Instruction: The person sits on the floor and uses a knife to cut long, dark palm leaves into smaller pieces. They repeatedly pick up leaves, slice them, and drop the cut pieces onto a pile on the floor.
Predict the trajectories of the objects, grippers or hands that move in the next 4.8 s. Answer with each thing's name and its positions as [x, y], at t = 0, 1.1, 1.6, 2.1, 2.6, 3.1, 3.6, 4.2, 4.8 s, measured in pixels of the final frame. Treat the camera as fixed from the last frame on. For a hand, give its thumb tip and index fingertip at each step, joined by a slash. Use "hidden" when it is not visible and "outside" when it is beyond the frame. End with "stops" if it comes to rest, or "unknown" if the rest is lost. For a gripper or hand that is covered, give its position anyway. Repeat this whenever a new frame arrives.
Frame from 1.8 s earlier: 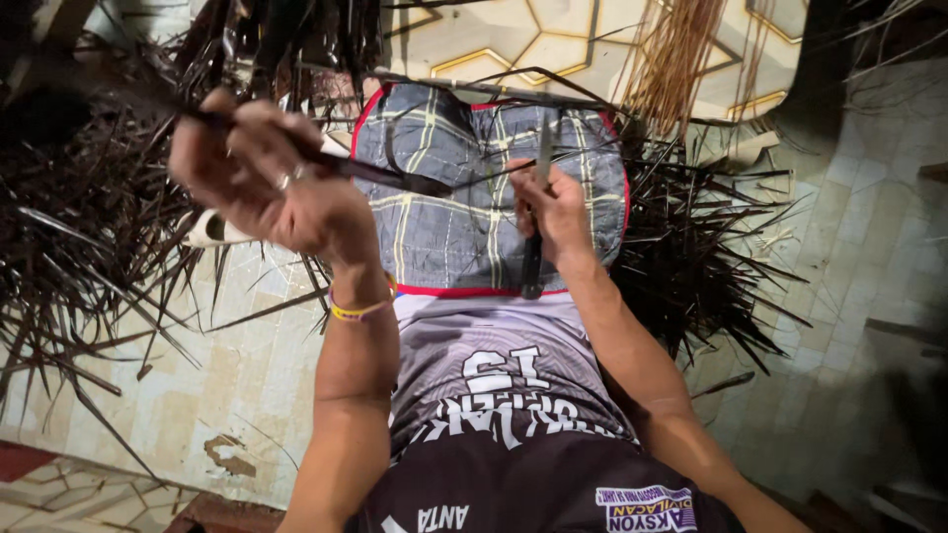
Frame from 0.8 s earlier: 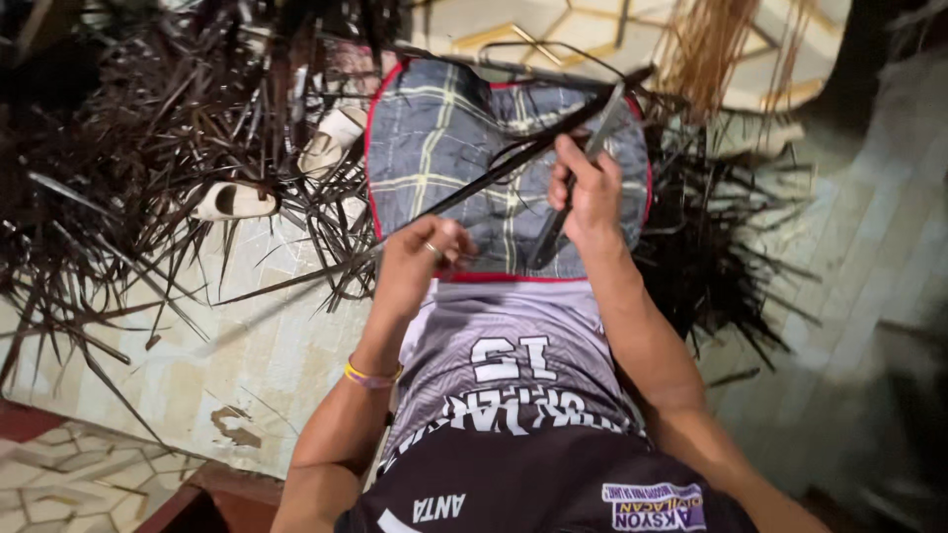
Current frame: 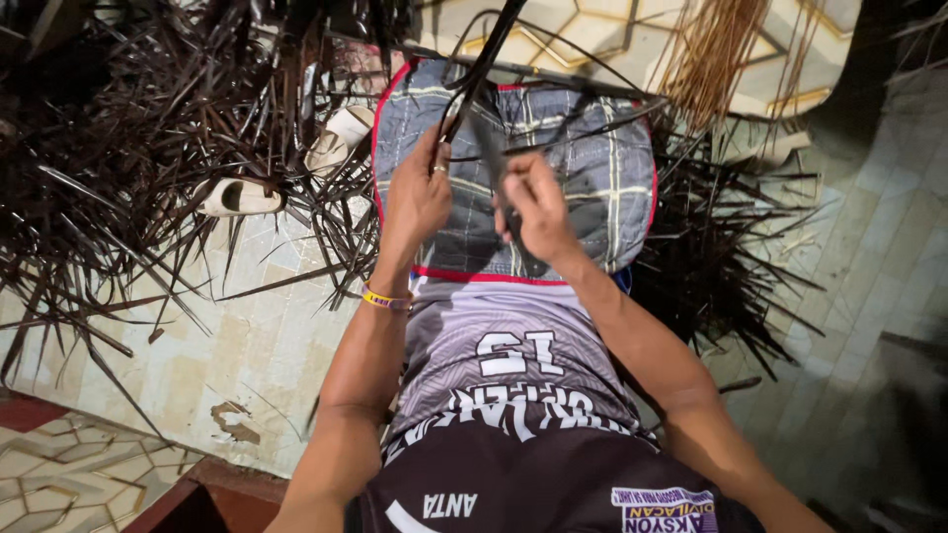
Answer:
knife with black handle: [496, 175] [521, 178] [558, 178] [542, 165] [525, 172] [577, 174] [534, 188] [518, 198] [511, 211]
long dark palm leaf: [449, 133] [449, 164] [434, 205] [383, 198] [430, 204] [347, 196] [373, 150] [487, 173] [482, 182]
left hand: [444, 152]/[457, 122] [442, 179]/[458, 149] [440, 209]/[457, 186] [389, 199]/[398, 172] [443, 203]/[448, 182] [350, 205]/[347, 191] [375, 166]/[381, 158] [494, 168]/[495, 180] [481, 186]/[494, 190]
right hand: [510, 174]/[506, 171] [531, 181]/[528, 174] [566, 162]/[563, 138] [547, 165]/[546, 143] [534, 174]/[528, 159] [577, 153]/[569, 139] [537, 178]/[531, 166] [520, 193]/[515, 176] [508, 202]/[503, 210]

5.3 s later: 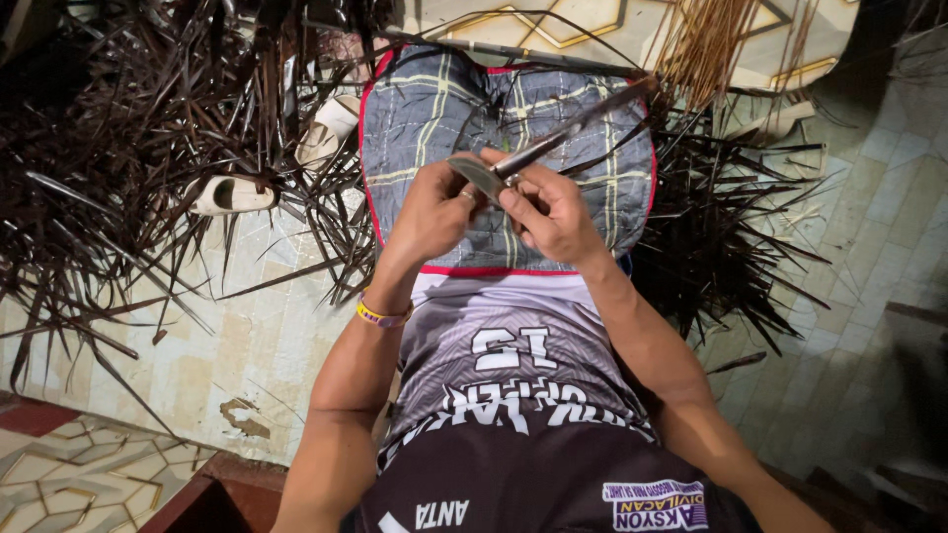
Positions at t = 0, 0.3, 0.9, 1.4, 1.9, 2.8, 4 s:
knife with black handle: [504, 197] [503, 196] [512, 209] [508, 205] [503, 200] [499, 194] [565, 186]
long dark palm leaf: [481, 178] [476, 180] [481, 189] [474, 195] [463, 177] [456, 175] [375, 212]
left hand: [482, 182]/[499, 182] [479, 175]/[492, 183] [482, 189]/[491, 189] [477, 195]/[476, 210] [466, 177]/[481, 167] [458, 175]/[470, 156] [384, 211]/[391, 197]
right hand: [503, 190]/[488, 164] [504, 187]/[494, 163] [507, 199]/[496, 176] [504, 202]/[492, 187] [499, 203]/[496, 192] [495, 196]/[493, 187] [556, 143]/[548, 127]

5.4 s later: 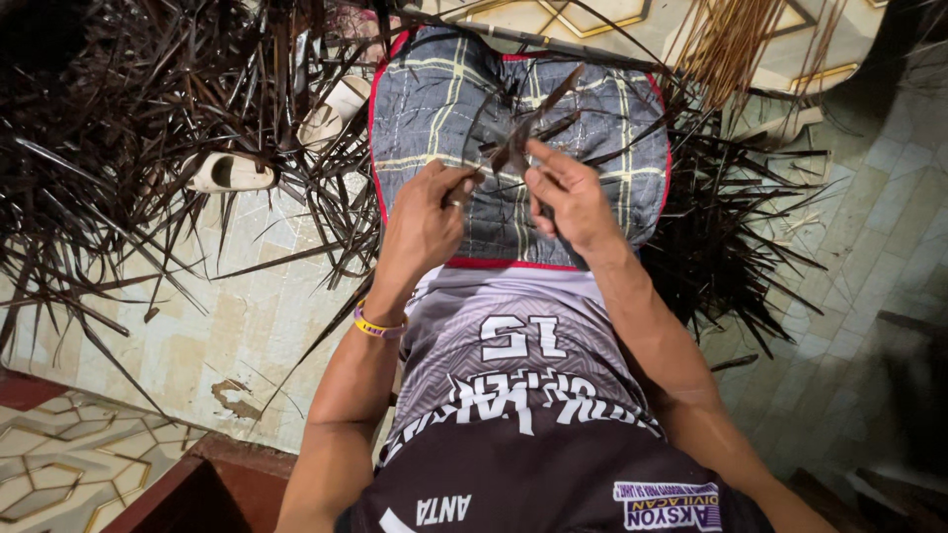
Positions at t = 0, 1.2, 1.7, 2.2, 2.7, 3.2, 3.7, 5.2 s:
knife with black handle: [536, 185] [588, 162] [511, 209] [525, 205] [583, 192] [547, 216] [582, 199] [557, 188]
long dark palm leaf: [437, 200] [418, 171] [447, 184] [460, 189] [445, 202] [448, 196] [454, 205] [431, 60]
left hand: [471, 185]/[481, 182] [433, 161]/[454, 154] [483, 168]/[492, 145] [494, 182]/[491, 163] [479, 194]/[484, 175] [466, 192]/[470, 165] [482, 200]/[487, 178] [415, 85]/[453, 57]
right hand: [531, 173]/[524, 145] [582, 177]/[585, 128] [508, 190]/[497, 152] [515, 184]/[502, 137] [574, 153]/[561, 113] [528, 187]/[504, 147] [579, 136]/[558, 155] [529, 180]/[508, 180]

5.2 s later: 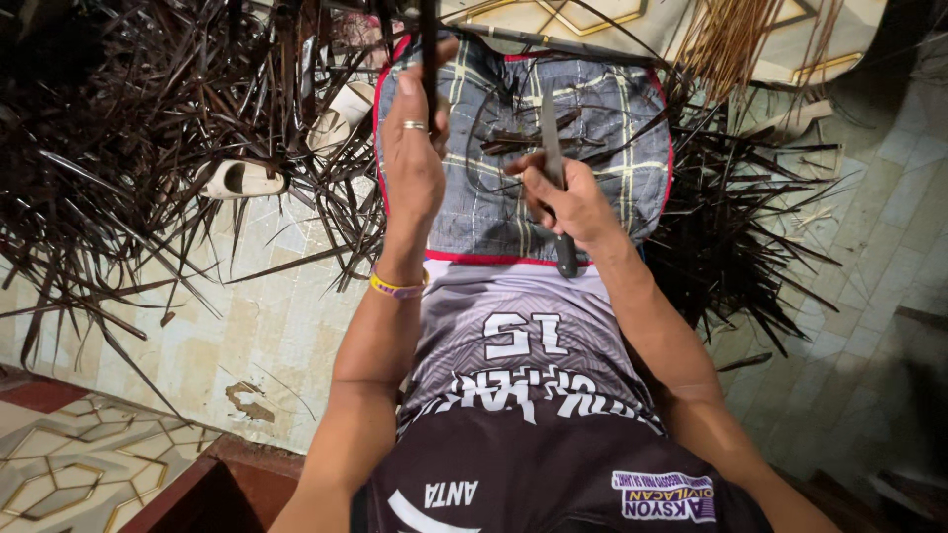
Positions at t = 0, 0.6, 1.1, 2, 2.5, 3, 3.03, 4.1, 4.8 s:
knife with black handle: [557, 184] [540, 174] [532, 170] [531, 178] [538, 188] [570, 160] [569, 160] [508, 197] [539, 175]
long dark palm leaf: [430, 59] [522, 96] [536, 99] [570, 94] [600, 87] [599, 113] [597, 111] [563, 91] [546, 106]
left hand: [415, 83]/[452, 56] [471, 138]/[482, 148] [503, 144]/[502, 160] [514, 157]/[514, 168] [514, 176]/[517, 189] [473, 177]/[489, 179] [471, 178]/[487, 178] [481, 170]/[499, 156] [468, 185]/[486, 169]
right hand: [528, 175]/[509, 177] [537, 170]/[506, 167] [536, 167]/[541, 202] [534, 173]/[520, 204] [539, 186]/[516, 205] [577, 128]/[542, 121] [577, 125]/[543, 120] [502, 196]/[503, 171] [530, 166]/[532, 151]

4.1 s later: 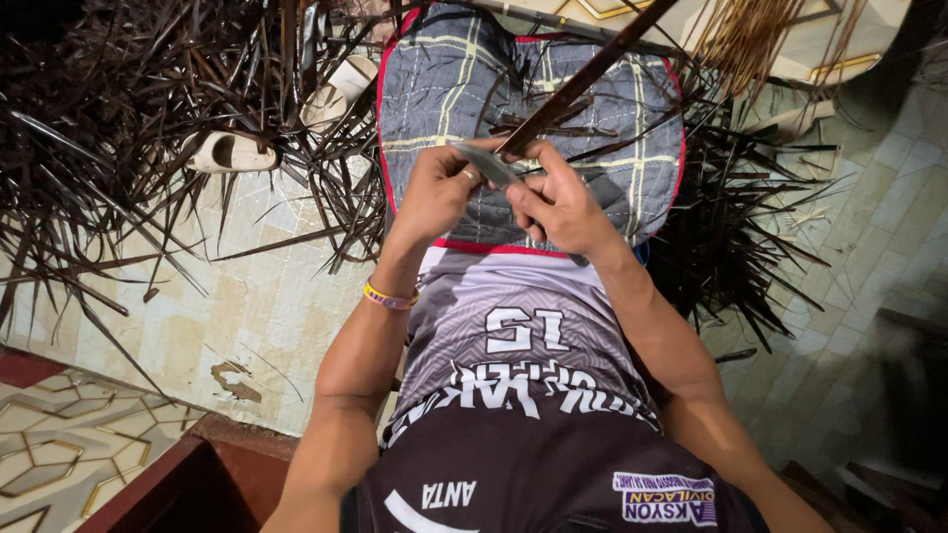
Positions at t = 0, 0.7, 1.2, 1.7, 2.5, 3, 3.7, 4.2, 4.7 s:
knife with black handle: [517, 190] [549, 167] [554, 178] [516, 183] [525, 180] [525, 175] [545, 166] [517, 191] [562, 164]
long dark palm leaf: [581, 81] [560, 96] [527, 105] [546, 91] [553, 83] [553, 80] [575, 63] [584, 66] [587, 78]
left hand: [490, 161]/[510, 147] [476, 175]/[495, 160] [459, 172]/[474, 156] [482, 159]/[497, 150] [482, 166]/[496, 156] [479, 164]/[494, 152] [488, 174]/[503, 157] [484, 176]/[494, 172] [478, 186]/[495, 170]
right hand: [511, 188]/[513, 162] [541, 159]/[543, 143] [542, 156]/[539, 143] [516, 183]/[510, 173] [520, 182]/[519, 167] [521, 178]/[520, 160] [536, 159]/[534, 144] [513, 182]/[504, 147] [553, 147]/[543, 108]

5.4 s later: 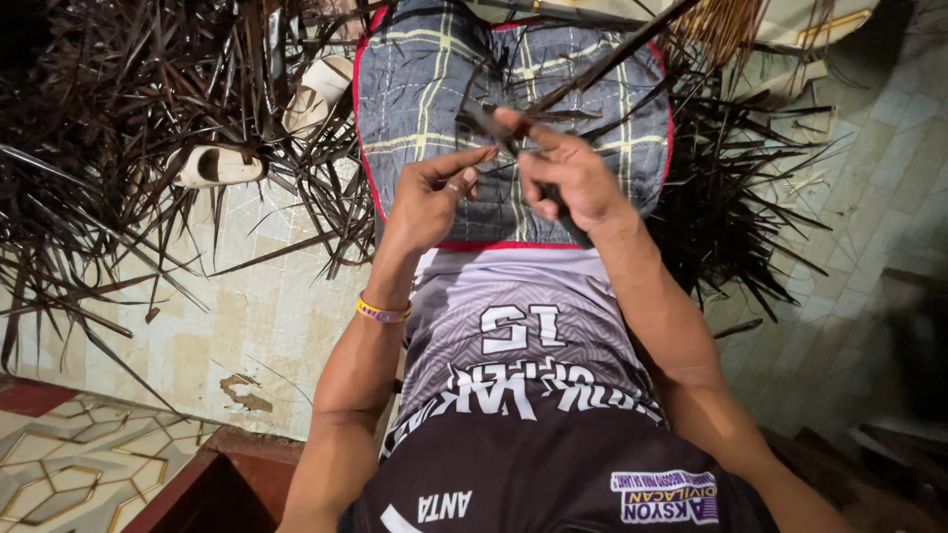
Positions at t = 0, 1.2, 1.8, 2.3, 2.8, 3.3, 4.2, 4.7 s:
knife with black handle: [530, 170] [521, 198] [568, 165] [528, 170] [537, 159] [544, 139] [551, 150] [556, 145]
long dark palm leaf: [581, 81] [546, 72] [553, 84] [540, 91] [540, 95] [536, 90] [507, 129] [511, 127]
left hand: [476, 170]/[490, 151] [463, 183]/[477, 174] [463, 191]/[480, 186] [479, 157]/[493, 165] [475, 176]/[487, 185] [474, 165]/[484, 164] [418, 204]/[421, 207] [387, 185]/[392, 166]
right hand: [521, 160]/[511, 120] [505, 181]/[480, 152] [560, 135]/[544, 103] [519, 163]/[507, 133] [528, 159]/[515, 125] [535, 141]/[533, 103] [542, 128]/[540, 106] [546, 127]/[543, 107]

